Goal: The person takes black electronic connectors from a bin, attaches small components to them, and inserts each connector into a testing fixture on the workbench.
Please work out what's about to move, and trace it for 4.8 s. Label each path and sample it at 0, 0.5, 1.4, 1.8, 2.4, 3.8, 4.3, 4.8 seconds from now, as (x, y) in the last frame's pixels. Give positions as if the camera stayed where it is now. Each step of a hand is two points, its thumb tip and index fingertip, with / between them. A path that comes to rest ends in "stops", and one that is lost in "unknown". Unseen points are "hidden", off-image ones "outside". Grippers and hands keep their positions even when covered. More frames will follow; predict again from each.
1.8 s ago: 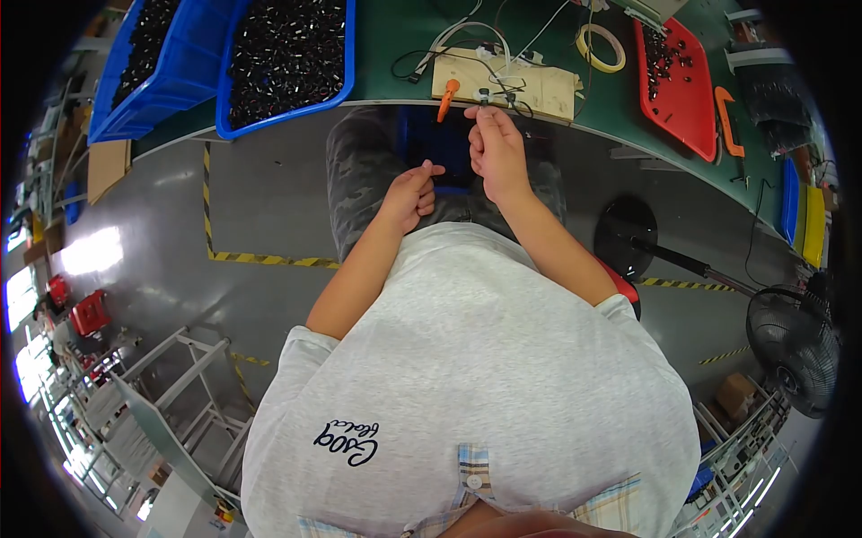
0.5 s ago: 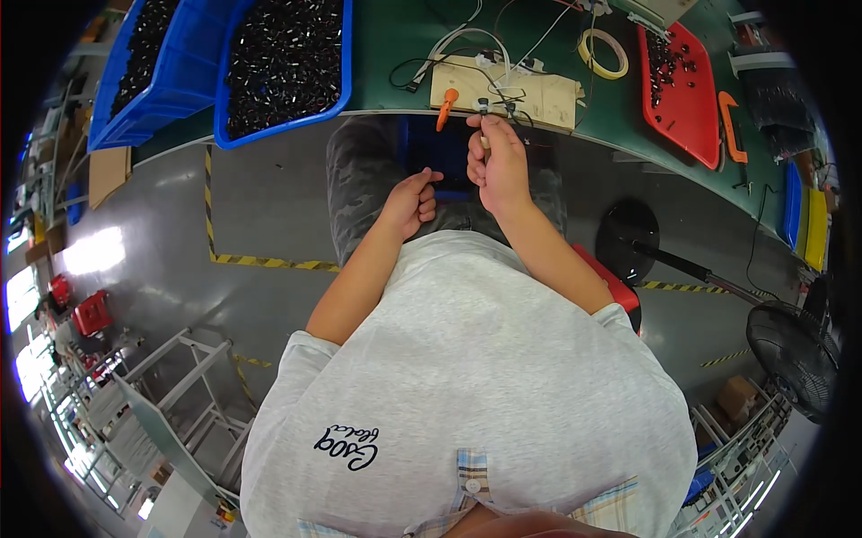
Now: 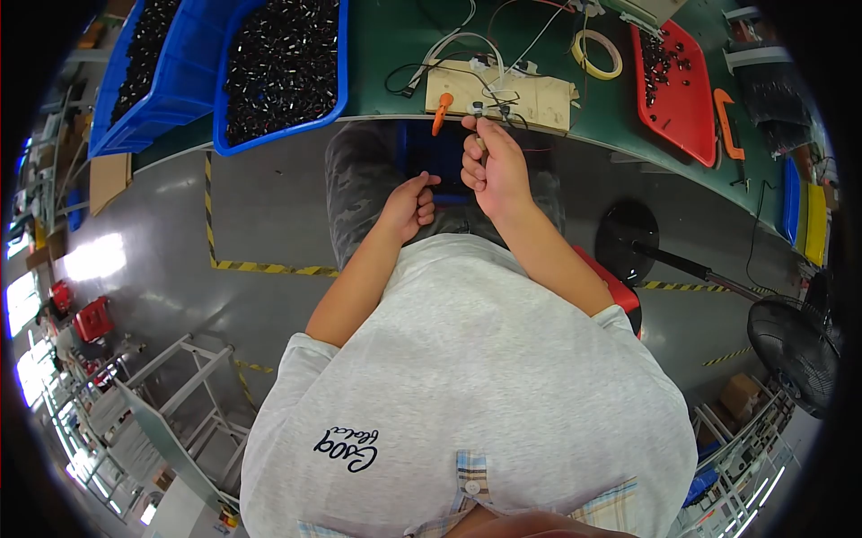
small metal test plug: (480, 140) hidden hidden hidden (442, 187) (453, 196) (467, 166) (478, 141)
left hand: (425, 174)/(437, 182) (423, 175)/(435, 183) (420, 173)/(444, 182) (427, 177)/(442, 195) (417, 171)/(424, 194) (439, 180)/(437, 191) (416, 177)/(426, 188) (421, 182)/(431, 183)
right hand: (484, 121)/(466, 124) (479, 129)/(462, 133) (431, 212)/(435, 205) (441, 196)/(447, 194) (450, 196)/(438, 162) (458, 202)/(445, 174) (477, 127)/(465, 130) (481, 125)/(469, 130)

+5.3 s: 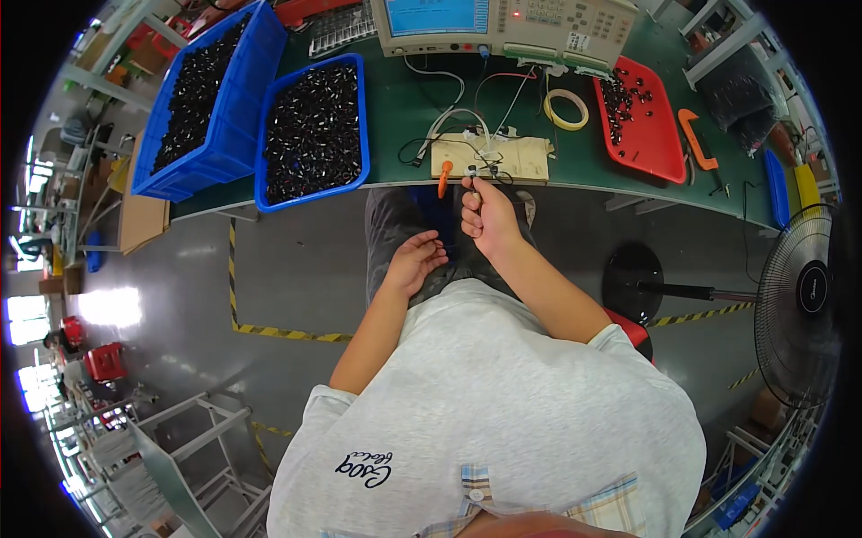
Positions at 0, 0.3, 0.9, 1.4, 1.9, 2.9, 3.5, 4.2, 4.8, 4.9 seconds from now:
small metal test plug: (474, 190) hidden hidden hidden (450, 232) hidden hidden hidden (475, 192) hidden
left hand: (432, 243)/(436, 233) (414, 225)/(424, 234) (405, 219)/(414, 214) (407, 221)/(422, 226) (433, 217)/(443, 236) (484, 315)/(483, 295) (512, 329)/(517, 314) (351, 150)/(327, 127) (352, 145)/(340, 144) (350, 144)/(340, 146)
right hand: (477, 180)/(465, 184) (478, 180)/(467, 185) (477, 184)/(465, 189) (455, 220)/(446, 205) (454, 238)/(442, 210) (475, 186)/(465, 191) (467, 183)/(458, 189) (478, 178)/(465, 185) (478, 180)/(466, 189) (475, 187)/(464, 195)

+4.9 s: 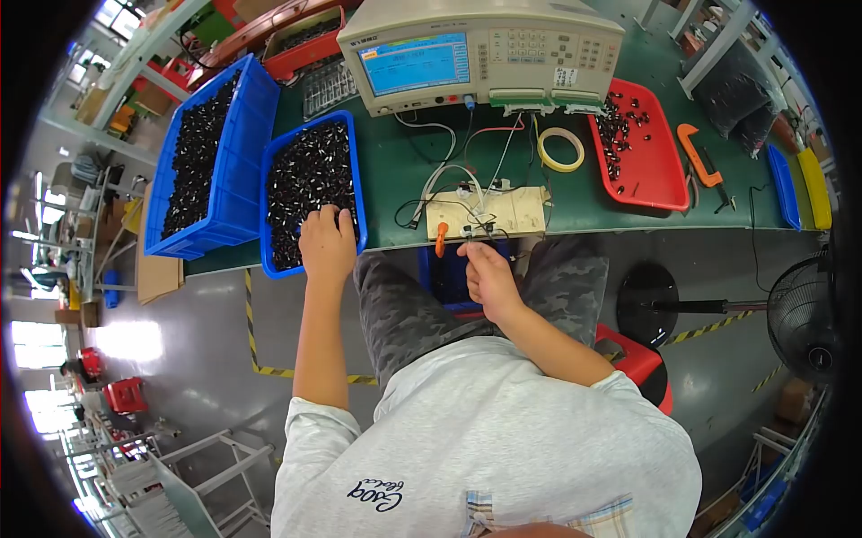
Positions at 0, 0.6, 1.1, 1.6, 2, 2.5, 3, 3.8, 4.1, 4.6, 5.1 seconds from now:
handful of black connectors: hidden hidden hidden hidden (290, 199) (291, 202) (302, 209) (440, 293) (464, 322) (461, 327) (453, 320)
left hand: (346, 213)/(336, 214) (335, 205)/(330, 211) (335, 206)/(330, 211) (325, 197)/(319, 206) (275, 181)/(289, 183) (287, 184)/(295, 181) (293, 181)/(302, 185) (418, 245)/(439, 282) (451, 269)/(473, 299) (472, 284)/(480, 301) (465, 285)/(475, 290)
right hand: (470, 249)/(461, 256) (494, 258)/(497, 257) (486, 259)/(488, 259) (491, 268)/(492, 268) (489, 272)/(490, 272) (492, 270)/(495, 270) (493, 264)/(493, 264) (473, 284)/(467, 271) (467, 304)/(460, 293) (480, 299)/(484, 287) (487, 297)/(477, 266)

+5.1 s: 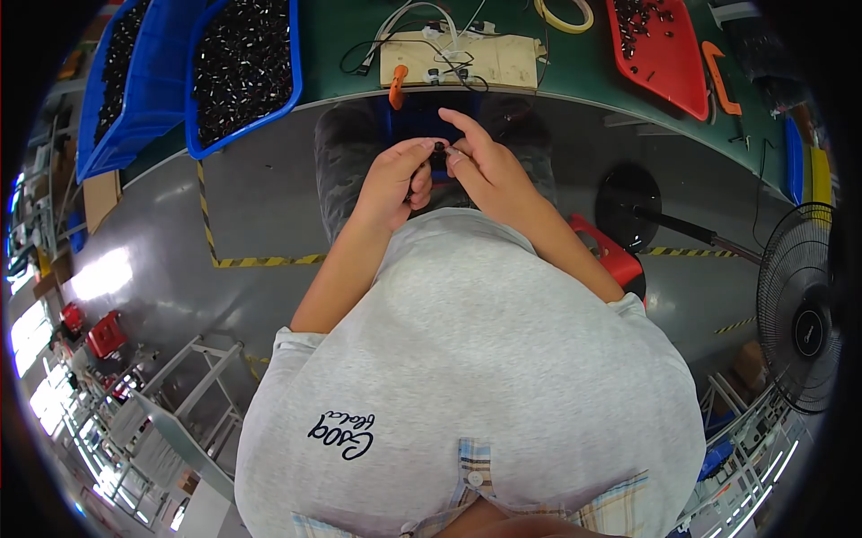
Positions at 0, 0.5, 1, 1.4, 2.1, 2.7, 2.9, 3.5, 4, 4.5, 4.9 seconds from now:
small metal test plug: (451, 152) (451, 159) (440, 104) (436, 104) (430, 104) (433, 124) (434, 131) (436, 152) (426, 159) (425, 166) (430, 145)
handful of black connectors: (411, 188) (402, 180) (395, 174) (380, 180) (392, 184) (398, 192) (399, 190) (404, 189) (404, 195) (394, 185) (388, 179)
left hand: (427, 142)/(441, 150) (425, 142)/(424, 158) (391, 135)/(405, 151) (379, 146)/(388, 153) (396, 146)/(412, 156) (409, 151)/(420, 175) (411, 146)/(423, 167) (410, 148)/(414, 161) (407, 147)/(414, 163) (407, 149)/(415, 165) (385, 148)/(395, 159)
right hand: (455, 159)/(445, 119) (450, 170)/(439, 125) (440, 108)/(429, 111) (440, 90)/(425, 98) (434, 109)/(428, 105) (425, 168)/(421, 158) (427, 163)/(427, 155) (432, 158)/(422, 143) (428, 164)/(416, 136) (425, 164)/(417, 146) (434, 95)/(423, 100)

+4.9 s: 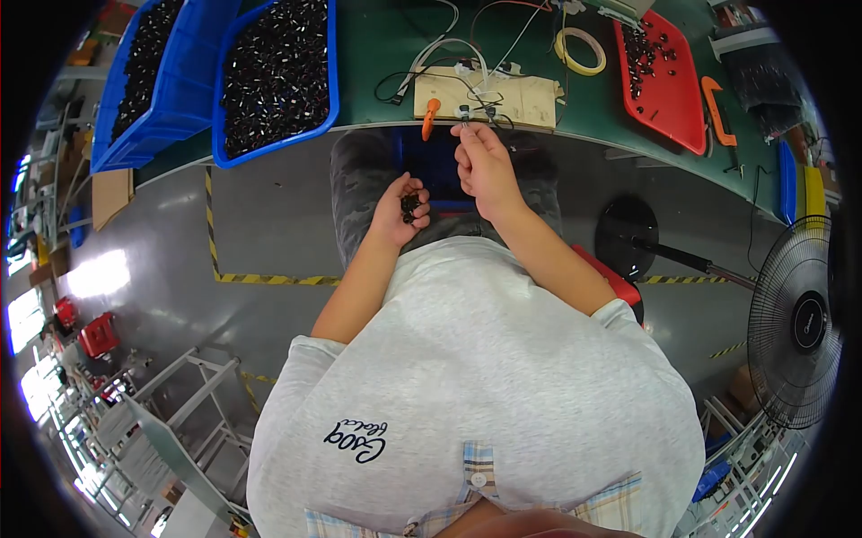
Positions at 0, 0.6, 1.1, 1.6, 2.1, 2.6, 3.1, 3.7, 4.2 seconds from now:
small metal test plug: (456, 177) (469, 145) (455, 166) (444, 183) hidden hidden hidden hidden (465, 142)
handful of black connectors: (409, 206) (406, 205) (412, 211) (419, 216) (423, 224) hidden hidden (413, 205) (416, 205)
left hand: (408, 176)/(418, 187) (403, 182)/(410, 186) (417, 175)/(427, 181) (422, 177)/(432, 198) (438, 188)/(438, 207) (448, 200)/(443, 217) (444, 195)/(441, 215) (419, 179)/(426, 179) (425, 182)/(436, 172)
right hand: (465, 130)/(454, 134) (472, 123)/(457, 131) (468, 138)/(463, 137) (445, 184)/(433, 169) (450, 204)/(436, 200) (454, 213)/(444, 213) (447, 209)/(437, 205) (464, 127)/(451, 132) (468, 128)/(457, 130)

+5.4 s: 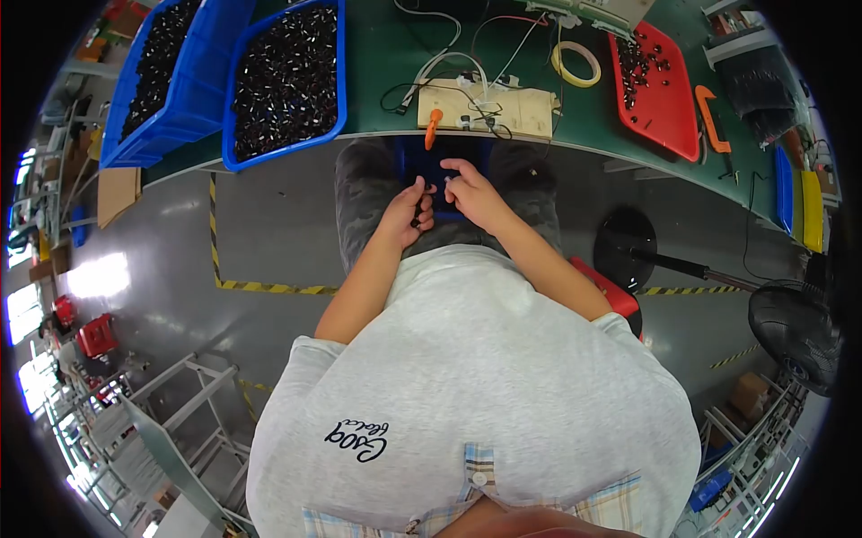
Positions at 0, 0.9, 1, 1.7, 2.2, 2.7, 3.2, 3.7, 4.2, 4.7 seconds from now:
right hand: (448, 181)/(439, 166) (435, 182)/(431, 172) (444, 163)/(436, 160) (469, 138)/(456, 142) (473, 135)/(459, 139) (475, 140)/(462, 145) (459, 182)/(452, 166) (432, 196)/(424, 182) (429, 192)/(422, 178) (466, 138)/(453, 142)

